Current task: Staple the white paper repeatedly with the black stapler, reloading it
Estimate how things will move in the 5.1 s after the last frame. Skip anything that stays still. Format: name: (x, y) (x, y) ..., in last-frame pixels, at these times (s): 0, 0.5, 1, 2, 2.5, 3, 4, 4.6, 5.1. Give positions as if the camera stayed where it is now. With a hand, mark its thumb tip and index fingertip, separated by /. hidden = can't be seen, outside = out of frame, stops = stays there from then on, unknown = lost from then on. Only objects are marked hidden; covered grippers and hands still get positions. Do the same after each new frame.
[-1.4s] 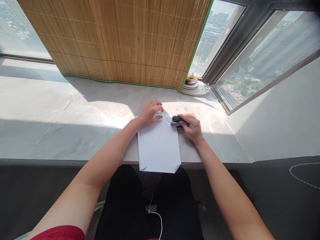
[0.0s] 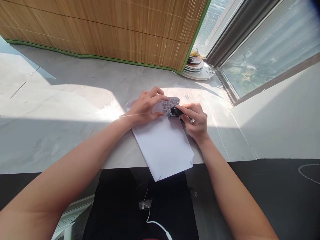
black stapler: (178, 113) (178, 113) (179, 111) (177, 112) (176, 113) (183, 110) (196, 103) (153, 117) (154, 117)
left hand: (163, 113)/(169, 101) (161, 109)/(169, 100) (163, 119)/(168, 122) (165, 121)/(168, 123) (163, 120)/(167, 124) (162, 119)/(166, 122) (162, 115)/(167, 114) (122, 67)/(122, 82) (120, 68)/(118, 82)
right hand: (182, 113)/(174, 106) (183, 113)/(174, 107) (184, 112)/(175, 106) (182, 114)/(171, 107) (181, 116)/(168, 109) (189, 110)/(182, 99) (196, 109)/(198, 99) (163, 112)/(166, 110) (173, 112)/(172, 117)

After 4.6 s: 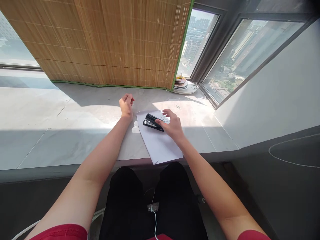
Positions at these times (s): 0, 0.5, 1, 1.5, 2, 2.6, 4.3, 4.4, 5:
black stapler: (154, 123) (155, 123) (176, 121) (122, 121) stops
white paper: (159, 138) (160, 138) (180, 136) (188, 134) (188, 134) (182, 133) (126, 135) stops
left hand: (132, 92)/(131, 101) (130, 92)/(128, 101) (129, 92)/(128, 101) (127, 88)/(130, 97) (126, 91)/(127, 101) (125, 96)/(126, 104) (94, 123)/(85, 120) stops
right hand: (160, 118)/(162, 117) (167, 117)/(167, 121) (176, 125)/(176, 121) (204, 118)/(204, 126) (201, 118)/(201, 122) (175, 113)/(172, 109) (169, 115)/(170, 116) stops

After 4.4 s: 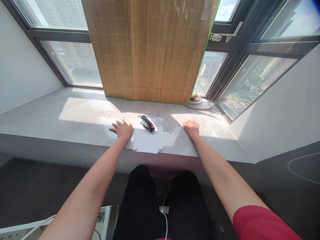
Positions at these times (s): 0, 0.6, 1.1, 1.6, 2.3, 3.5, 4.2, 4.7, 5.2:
black stapler: (147, 124) (147, 124) (147, 124) (147, 124) (160, 125) (177, 132) (176, 132) (151, 131) (150, 133)
white paper: (149, 135) (149, 135) (149, 135) (149, 135) (163, 138) (178, 140) stops
left hand: (129, 123)/(123, 121) (129, 123)/(123, 121) (130, 123)/(123, 120) (130, 123)/(123, 120) (130, 123)/(123, 120) (168, 137)/(165, 132) (146, 123)/(151, 122) (135, 126)/(142, 120) (136, 125)/(142, 120)

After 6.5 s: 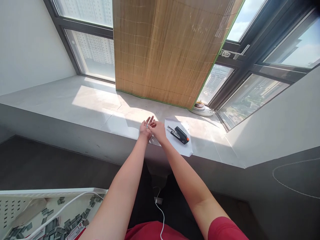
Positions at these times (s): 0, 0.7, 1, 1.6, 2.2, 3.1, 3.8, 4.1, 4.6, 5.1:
small strip of staples: (147, 126) hidden hidden (158, 113) (159, 116) (172, 119) hidden hidden hidden hidden
left hand: (145, 120)/(150, 116) (146, 120)/(147, 118) (145, 120)/(146, 119) (158, 116)/(159, 117) (158, 116)/(158, 116) (172, 121)/(175, 119) (175, 132)/(175, 131) (171, 125)/(173, 125) (169, 127)/(172, 130) (170, 125)/(172, 126)
right hand: (148, 126)/(149, 127) (182, 110)/(182, 111) (201, 122)/(200, 122) (193, 137)/(191, 139) (194, 136)/(191, 138) (194, 136)/(192, 139) (185, 140)/(185, 137) (188, 139)/(186, 134) stops

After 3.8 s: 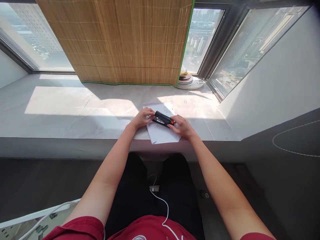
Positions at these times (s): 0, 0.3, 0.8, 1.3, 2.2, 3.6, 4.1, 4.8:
left hand: (156, 118)/(155, 118) (150, 111)/(153, 111) (150, 114)/(154, 116) (149, 111)/(153, 113) (152, 112)/(153, 112) (155, 115)/(156, 115) (155, 118)/(156, 118) (155, 119)/(156, 119)

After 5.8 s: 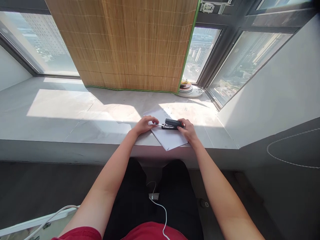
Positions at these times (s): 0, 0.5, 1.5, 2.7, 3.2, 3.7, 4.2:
black stapler: (172, 124) (165, 130) (183, 118) (178, 118) stops
white paper: (166, 131) (161, 136) (158, 132) (167, 135) stops
left hand: (158, 126)/(159, 124) (161, 133)/(160, 123) (156, 111)/(155, 113) (171, 132)/(176, 124) (170, 132)/(178, 127) stops
right hand: (178, 127)/(177, 122) (169, 131)/(168, 126) (181, 118)/(181, 113) (180, 120)/(175, 113) stops

